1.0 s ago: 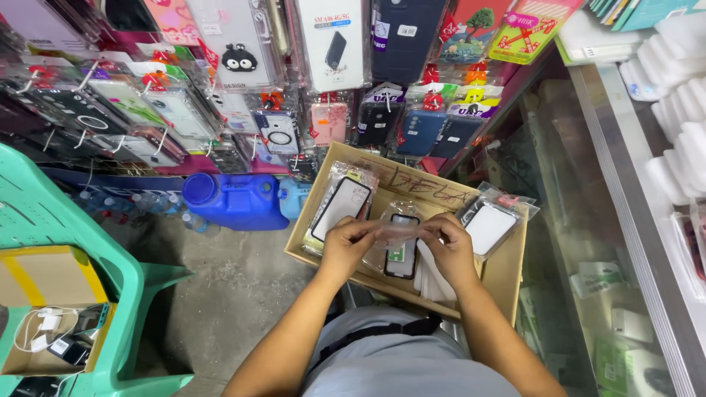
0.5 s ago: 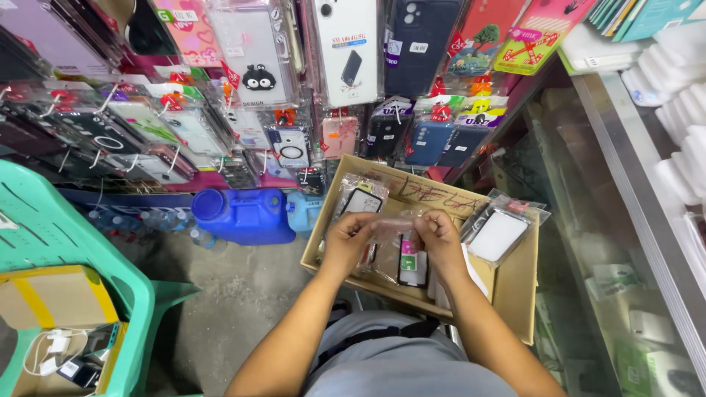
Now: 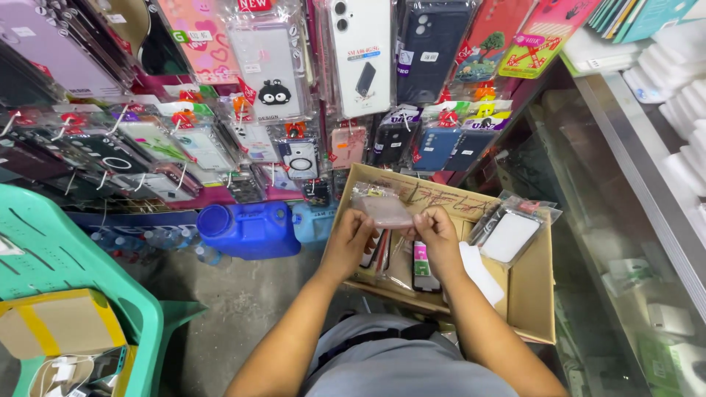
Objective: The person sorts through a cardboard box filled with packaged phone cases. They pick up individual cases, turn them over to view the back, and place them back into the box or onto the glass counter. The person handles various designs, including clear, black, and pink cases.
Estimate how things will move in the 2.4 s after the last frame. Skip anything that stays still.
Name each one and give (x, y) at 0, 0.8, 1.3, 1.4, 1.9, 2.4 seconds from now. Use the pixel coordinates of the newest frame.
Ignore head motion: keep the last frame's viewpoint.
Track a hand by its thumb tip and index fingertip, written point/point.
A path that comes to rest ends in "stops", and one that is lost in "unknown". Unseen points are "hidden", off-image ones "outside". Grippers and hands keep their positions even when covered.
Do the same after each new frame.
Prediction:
pink phone case in clear packaging: (385, 210) (368, 187) (377, 192) (385, 197) (449, 231) (523, 234)
left hand: (370, 219)/(368, 225) (358, 214)/(350, 228) (362, 223)/(350, 232) (368, 227)/(356, 227) (419, 247)/(418, 237) (485, 251)/(485, 232)
right hand: (417, 217)/(418, 221) (396, 214)/(402, 231) (386, 229)/(414, 195) (395, 234)/(420, 200) (444, 249)/(449, 252) (534, 249)/(538, 247)

